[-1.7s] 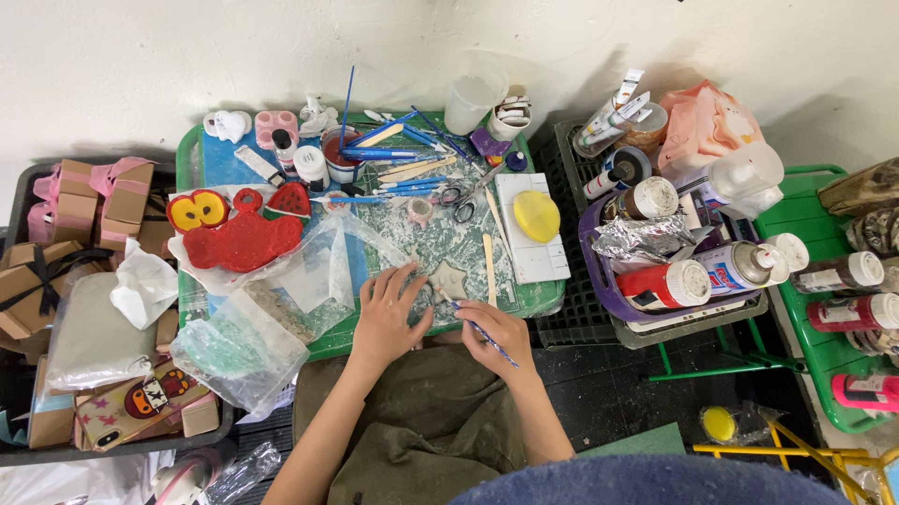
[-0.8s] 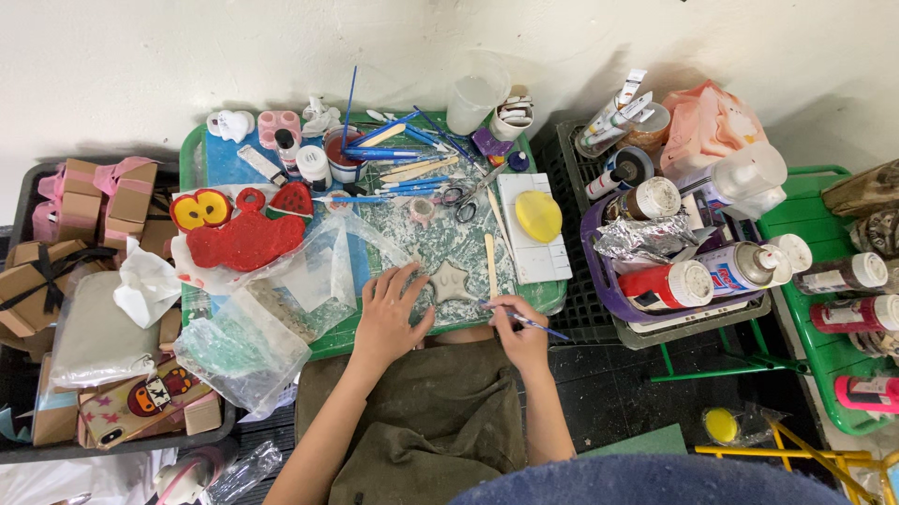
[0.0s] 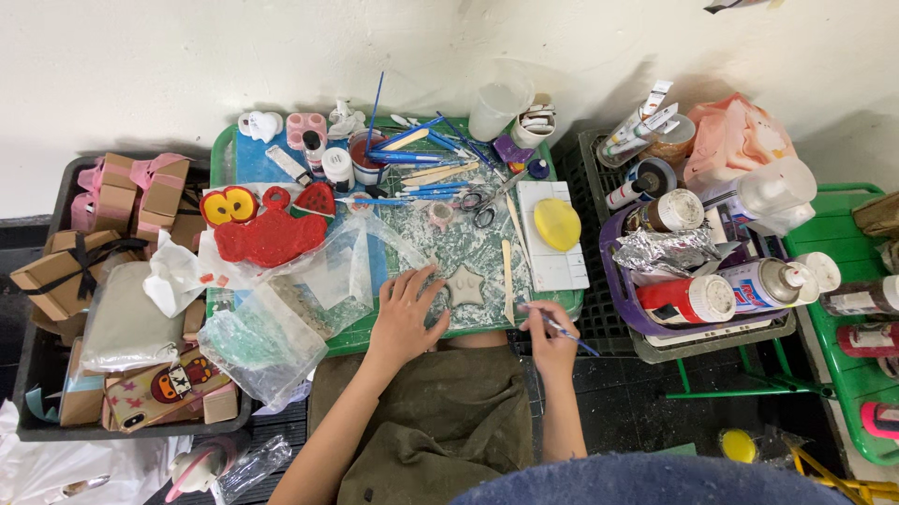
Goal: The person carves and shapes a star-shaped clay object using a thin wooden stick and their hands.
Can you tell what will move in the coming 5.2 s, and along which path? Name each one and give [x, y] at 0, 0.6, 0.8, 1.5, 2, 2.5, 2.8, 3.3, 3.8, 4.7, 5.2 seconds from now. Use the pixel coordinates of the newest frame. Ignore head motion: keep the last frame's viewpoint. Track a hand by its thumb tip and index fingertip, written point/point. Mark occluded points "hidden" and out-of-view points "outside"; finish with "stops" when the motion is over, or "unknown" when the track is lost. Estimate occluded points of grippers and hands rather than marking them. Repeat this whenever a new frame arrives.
thin purple-handled brush: [556, 327] [543, 265] [522, 244] [509, 235] [508, 214] [490, 215] [496, 239] [494, 324] [551, 333] [513, 337] [540, 322]
left hand: [445, 310]/[440, 282] [445, 310]/[440, 284] [445, 308]/[440, 284] [444, 308]/[439, 285] [443, 307]/[439, 282] [437, 301]/[429, 266] [442, 309]/[439, 288] stops
right hand: [531, 310]/[530, 303] [533, 261]/[525, 261] [514, 242]/[505, 246] [503, 231]/[500, 240] [497, 217]/[493, 221] [473, 233]/[470, 237] [484, 245]/[482, 245] [474, 308]/[476, 303] [527, 317]/[518, 319] [491, 317]/[486, 314] [528, 310]/[519, 308]

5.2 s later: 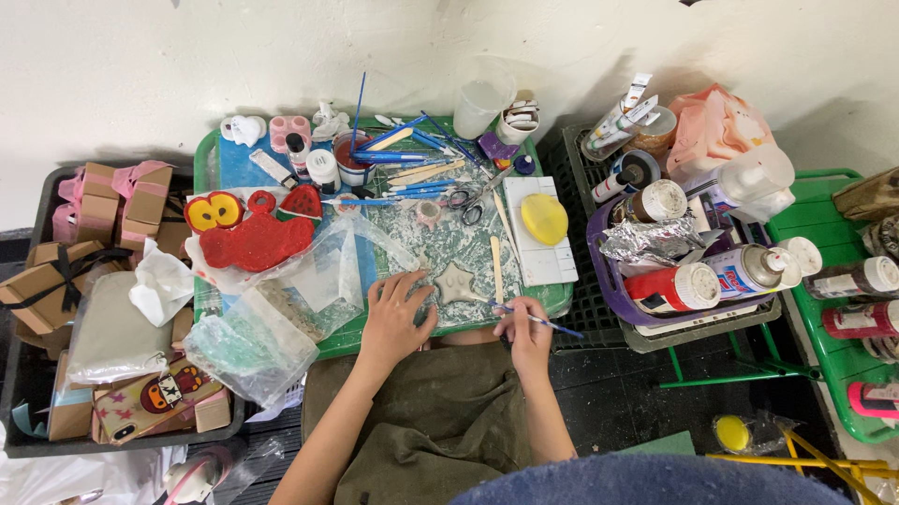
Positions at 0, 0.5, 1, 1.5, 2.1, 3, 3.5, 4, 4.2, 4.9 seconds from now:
thin purple-handled brush: [532, 317] [561, 314] [558, 313] [556, 323] [566, 348] [551, 325] [543, 286] [496, 277] [488, 268] [488, 268]
left hand: [431, 307]/[429, 292] [431, 307]/[429, 291] [436, 315]/[438, 294] [427, 309]/[428, 297] [424, 305]/[425, 294] [424, 277]/[419, 268] [368, 284]/[360, 271] [408, 297]/[407, 281] [405, 296]/[411, 277] [412, 297]/[408, 272]
right hand: [520, 306]/[511, 304] [544, 301]/[535, 301] [538, 301]/[526, 305] [532, 304]/[520, 308] [537, 314]/[534, 309] [534, 313]/[533, 303] [533, 265]/[528, 263] [476, 267]/[487, 247] [493, 280]/[499, 267] [421, 273]/[422, 263]

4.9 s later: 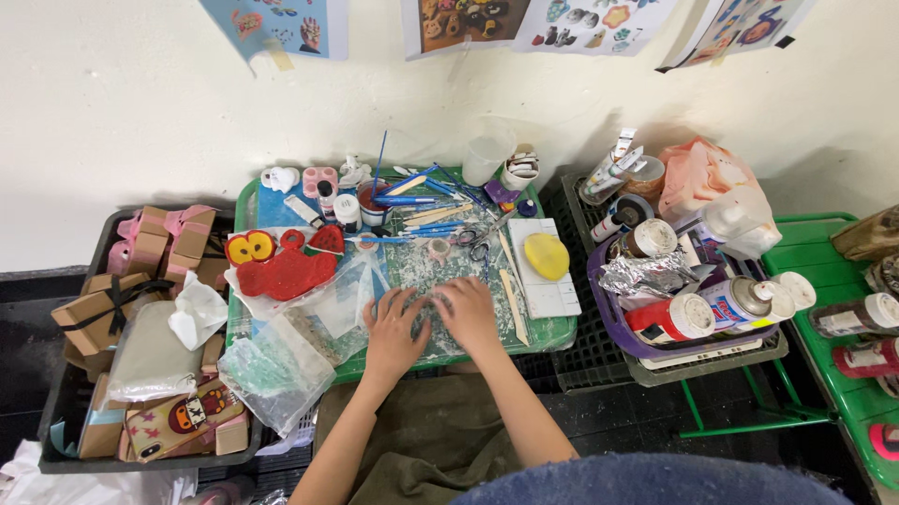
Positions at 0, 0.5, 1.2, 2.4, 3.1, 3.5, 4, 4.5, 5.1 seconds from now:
small pinch of gray clay: hidden hidden [462, 302] [465, 351] [458, 352] [462, 362] hidden hidden hidden
left hand: [426, 324]/[423, 300] [422, 319]/[420, 299] [424, 318]/[421, 297] [464, 356]/[463, 347] [455, 356]/[454, 351] [459, 368]/[465, 360] [430, 327]/[428, 319] stops
right hand: [435, 302]/[436, 293] [435, 302]/[442, 300] [459, 305]/[469, 304] [474, 353]/[455, 348] [464, 362]/[457, 353] [467, 371]/[463, 365] [473, 310]/[475, 297] [466, 313]/[461, 288] [474, 305]/[472, 287]

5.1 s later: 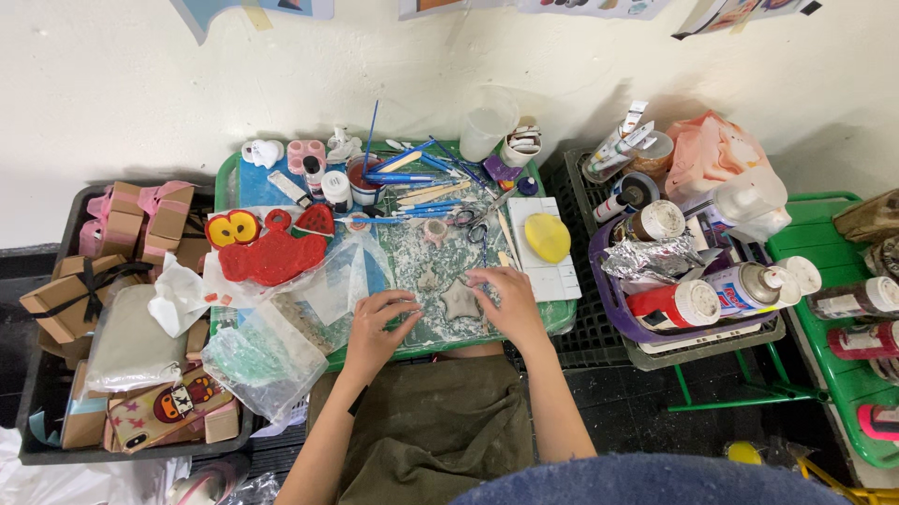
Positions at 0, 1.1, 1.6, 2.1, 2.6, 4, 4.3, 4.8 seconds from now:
small pinch of gray clay: hidden [450, 337] [450, 339] [447, 335] [475, 325] [424, 336] hidden hidden
left hand: [417, 317]/[415, 307] [446, 345]/[449, 339] [445, 351]/[448, 344] [442, 351]/[446, 343] [427, 331]/[420, 326] [389, 299]/[424, 280] [362, 287]/[411, 265] [345, 295]/[405, 260]
right hand: [468, 293]/[465, 274] [456, 347]/[450, 338] [453, 351]/[450, 346] [451, 346]/[451, 345] [484, 329]/[485, 333] [428, 336]/[429, 331] [412, 351]/[402, 334] [407, 367]/[405, 335]

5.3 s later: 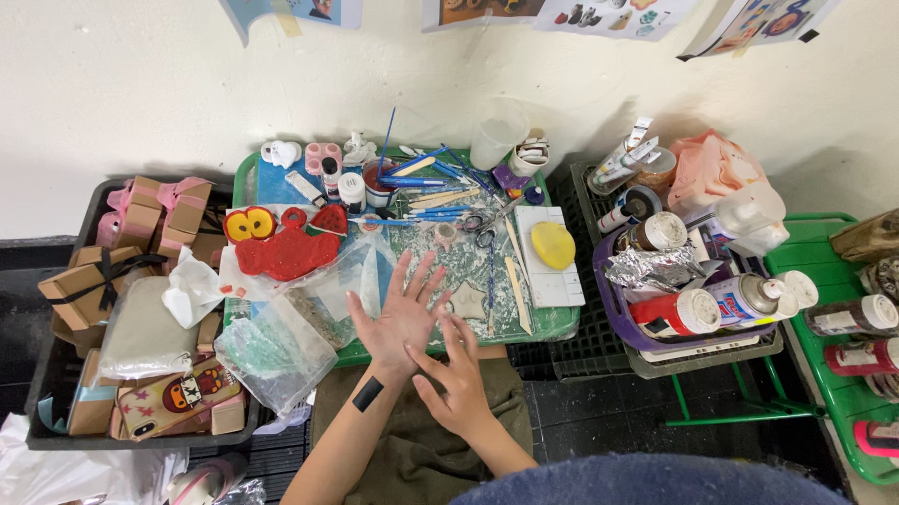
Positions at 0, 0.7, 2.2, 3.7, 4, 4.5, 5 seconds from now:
left hand: [344, 290]/[410, 250] [353, 291]/[425, 260] [408, 301]/[423, 285] [451, 332]/[455, 328] [452, 335]/[451, 328] [452, 339]/[448, 333] [426, 323]/[432, 321]
right hand: [418, 370]/[411, 345] [444, 338]/[437, 327] [483, 302]/[477, 295] [460, 329]/[462, 316] [461, 331]/[464, 322] [460, 336]/[466, 331] [459, 329]/[461, 324]

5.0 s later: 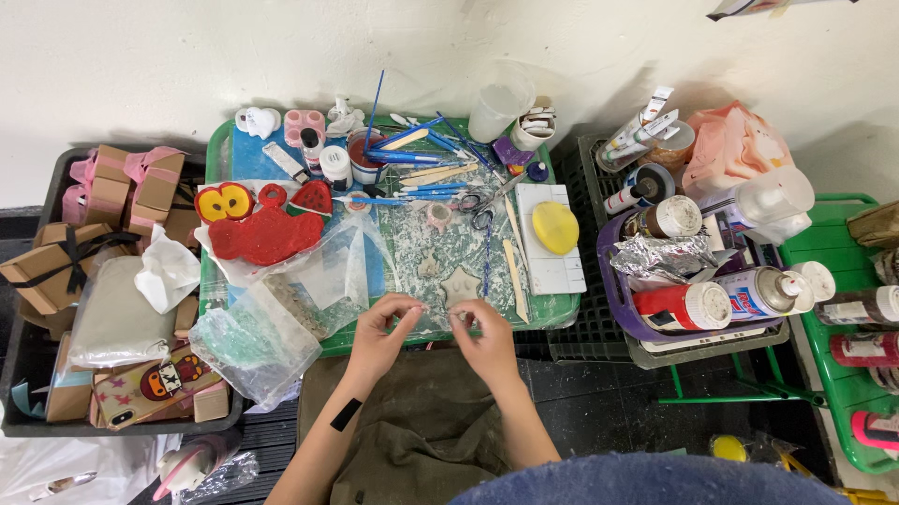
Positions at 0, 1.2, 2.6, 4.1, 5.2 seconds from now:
small pinch of gray clay: [423, 309] [430, 310] hidden [403, 328] [414, 312]
left hand: [417, 311]/[423, 308] [427, 313]/[436, 310] [322, 273]/[397, 233] [333, 272]/[407, 235] [336, 271]/[418, 236]
right hand: [452, 317]/[454, 312] [438, 321]/[436, 305] [402, 346]/[395, 322] [411, 345]/[408, 327] [420, 322]/[422, 313]

